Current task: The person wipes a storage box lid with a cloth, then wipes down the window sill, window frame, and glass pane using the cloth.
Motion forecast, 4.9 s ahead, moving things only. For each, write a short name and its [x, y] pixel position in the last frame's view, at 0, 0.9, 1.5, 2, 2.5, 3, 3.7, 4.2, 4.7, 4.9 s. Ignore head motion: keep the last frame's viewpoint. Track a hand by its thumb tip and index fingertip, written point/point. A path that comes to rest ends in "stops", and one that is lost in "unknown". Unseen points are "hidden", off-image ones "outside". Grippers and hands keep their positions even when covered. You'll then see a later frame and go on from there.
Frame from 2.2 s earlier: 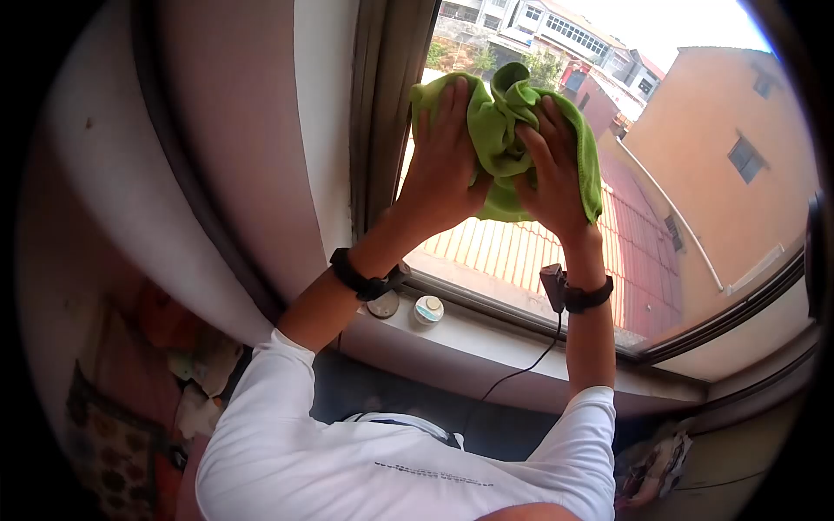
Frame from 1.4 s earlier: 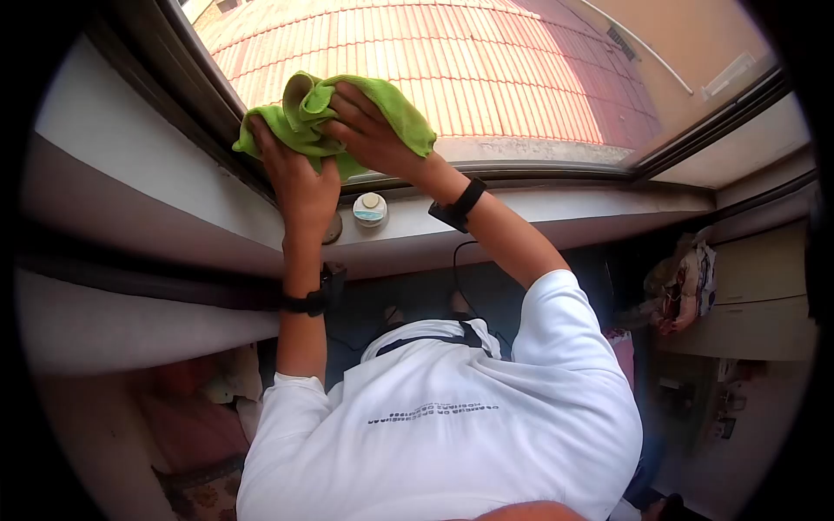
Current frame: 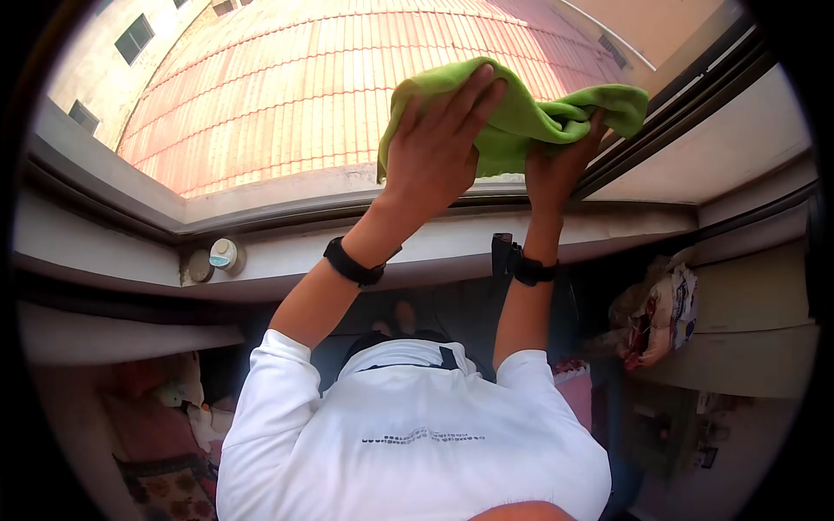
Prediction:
green cleaning cloth: [515, 117] [436, 165] [390, 106] [521, 43] [583, 84] [607, 81] outside [609, 76] outside [649, 14]
left hand: [463, 135]/[501, 82] [385, 205]/[378, 185] [403, 169]/[382, 134] [494, 69]/[484, 16] [593, 163]/[612, 124] [602, 128]/[609, 89] outside [549, 105]/[563, 63] [619, 0]/outside [612, 75]/outside
right hand: [536, 124]/[597, 100] [429, 149]/[462, 122] [398, 108]/[426, 45] [550, 79]/[596, 57] [627, 108]/[644, 89] [648, 103]/[639, 76] unknown

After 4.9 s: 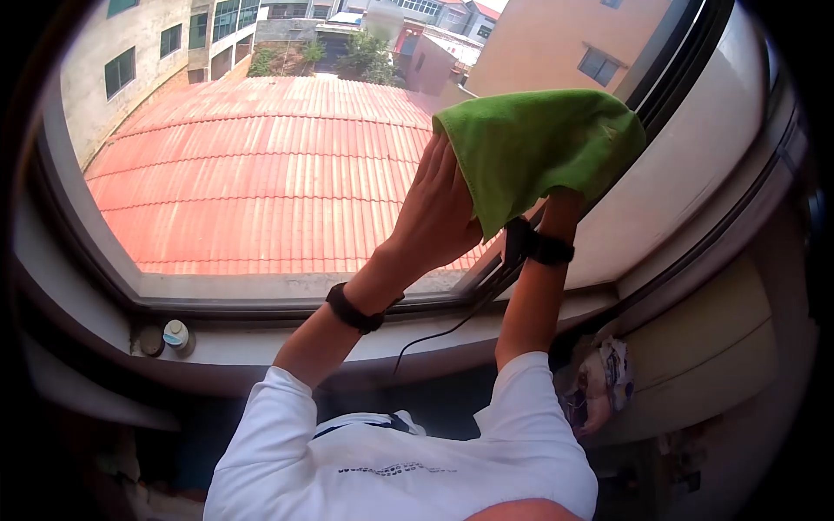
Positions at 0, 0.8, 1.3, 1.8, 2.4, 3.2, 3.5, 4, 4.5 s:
green cleaning cloth: [537, 146] [459, 275] [449, 293] [412, 314] [384, 319] [493, 259] [491, 277] [402, 287] [283, 309]
left hand: [498, 206]/[493, 142] [450, 296]/[452, 260] [452, 279]/[448, 282] [376, 301]/[372, 307] [342, 297]/[336, 306] [503, 256]/[506, 245] [499, 264]/[495, 255] [378, 270]/[377, 261] [236, 307]/[221, 280]
right hand: [548, 137]/[573, 119] [457, 297]/[466, 284] [481, 299]/[480, 292] [454, 298]/[449, 291] [415, 307]/[415, 299] [490, 259]/[486, 251] [495, 253]/[489, 243] [436, 289]/[436, 281] [299, 300]/[297, 289]

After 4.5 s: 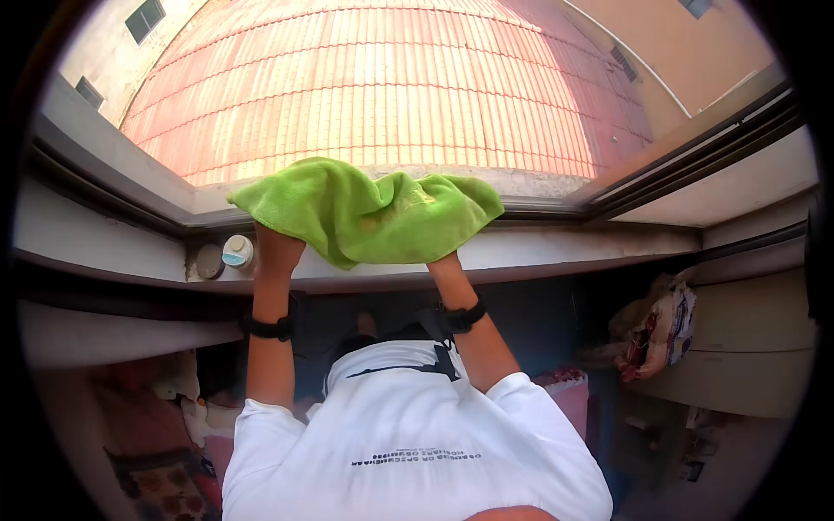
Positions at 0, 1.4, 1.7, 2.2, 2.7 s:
green cleaning cloth: [371, 215] [750, 52] outside hidden [102, 64]
left hand: [309, 215]/[289, 185] [748, 117]/[760, 88] unknown

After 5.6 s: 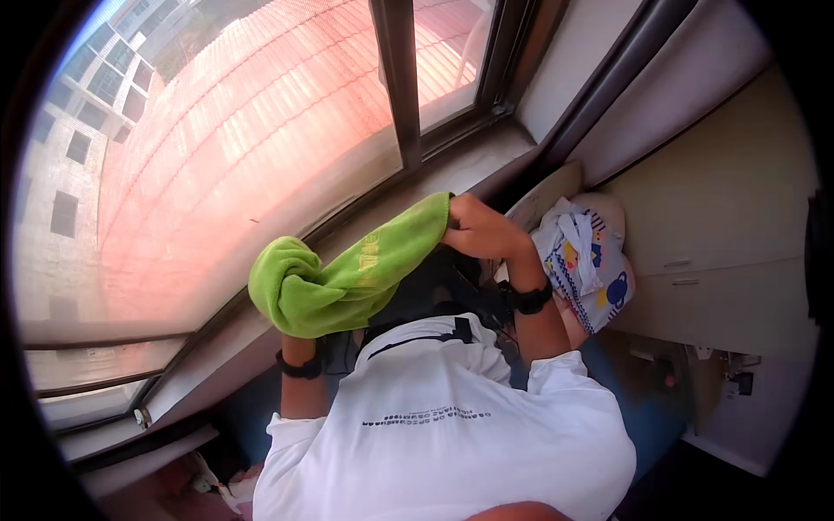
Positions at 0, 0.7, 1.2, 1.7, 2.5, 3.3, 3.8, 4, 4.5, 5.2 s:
green cleaning cloth: [349, 271] [490, 54] [497, 43] [511, 25] hidden [380, 76] [410, 84] [428, 105] [301, 186] [177, 273]
sliding window screen panel: [215, 150] [215, 150] [215, 150] [215, 150] [215, 150] [147, 157] [154, 173] [163, 165] [167, 203] [138, 298]
left hand: [320, 287]/[306, 260] [505, 43]/[502, 24] [509, 40]/[503, 18] [518, 2]/[524, 4] [128, 280]/[129, 265] [116, 377]/[120, 371] [125, 367]/[127, 370] [125, 369]/[129, 372] [110, 366]/[110, 363] [179, 274]/[170, 269]
right hand: [429, 229]/[411, 217] [495, 40]/[555, 32] [544, 44]/[552, 46] unknown

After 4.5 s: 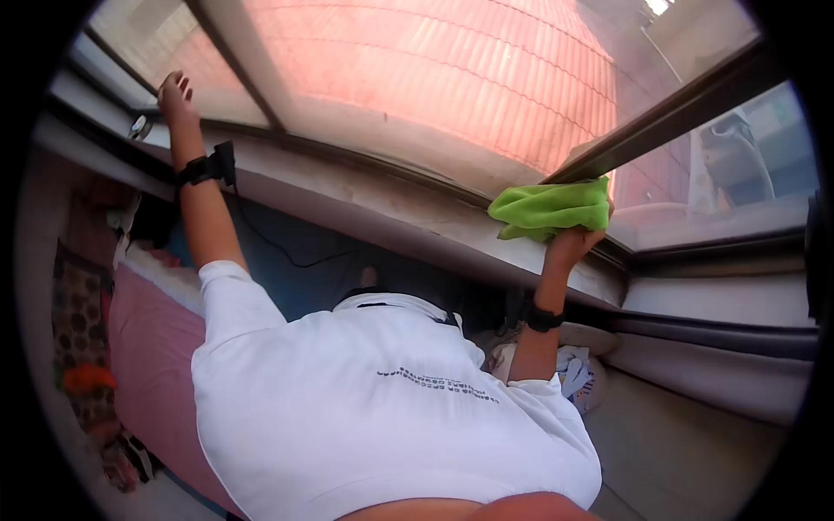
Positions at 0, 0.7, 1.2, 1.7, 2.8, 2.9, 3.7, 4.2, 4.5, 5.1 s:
green cleaning cloth: [554, 208] [365, 124] [272, 112] [266, 118] [569, 236] [549, 227] [553, 230] [550, 225] [552, 226] [609, 279]
sliding window screen panel: [456, 72] [288, 92] [182, 83] [183, 83] [238, 63] stops
left hand: [149, 106]/[151, 104] [357, 124]/[349, 107] [264, 116]/[263, 106] [259, 124]/[271, 110] [569, 230]/[565, 227] [549, 223]/[546, 219] [552, 223]/[552, 219] [547, 220]/[546, 217] [553, 225]/[548, 222] [431, 112]/[378, 72]
right hand: [552, 198]/[562, 183] [372, 132]/[370, 91] [284, 136]/[273, 94] [276, 147]/[270, 103] [577, 214]/[576, 218] [558, 206]/[558, 210] [563, 207]/[564, 210] [560, 202]/[562, 199] [566, 207]/[567, 203] [628, 263]/[625, 264]

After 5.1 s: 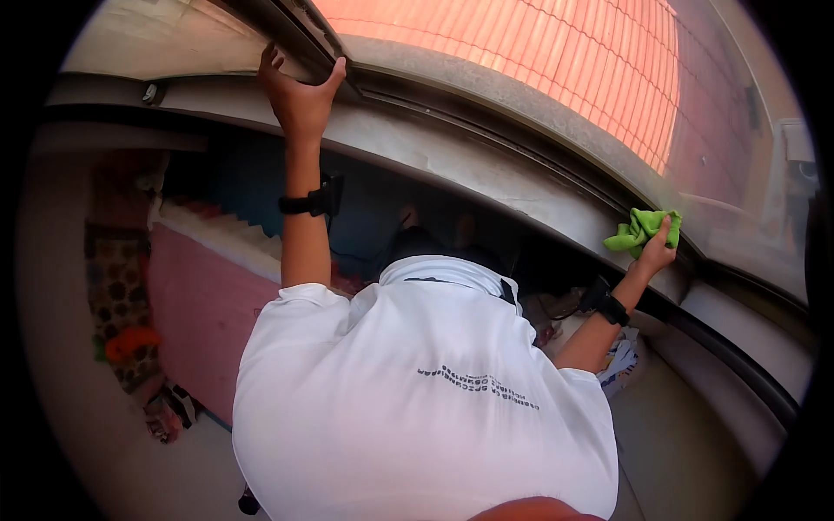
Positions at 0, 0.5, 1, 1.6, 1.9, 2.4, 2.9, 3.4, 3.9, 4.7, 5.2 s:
green cleaning cloth: [644, 232] [638, 230] [606, 214] [616, 219] [543, 180] [569, 216] [548, 233] [559, 223] [665, 274] [652, 241] [685, 270]
left hand: [348, 58]/[273, 45] [457, 66]/[381, 17] [505, 105]/[444, 67] [613, 214]/[607, 202] [557, 183]/[554, 173] [567, 239]/[566, 209] [536, 244]/[548, 225] [563, 211]/[567, 195] [674, 265]/[670, 251] [661, 228]/[660, 231] [686, 276]/[680, 242]
right hand: [667, 214]/[666, 214] [663, 208]/[663, 210] [626, 195]/[631, 190] [632, 192]/[623, 190] [559, 161]/[555, 152] [568, 218]/[586, 190] [556, 226]/[562, 201] [581, 225]/[585, 202] [667, 276]/[670, 263] [669, 226]/[673, 228] [699, 256]/[696, 254]

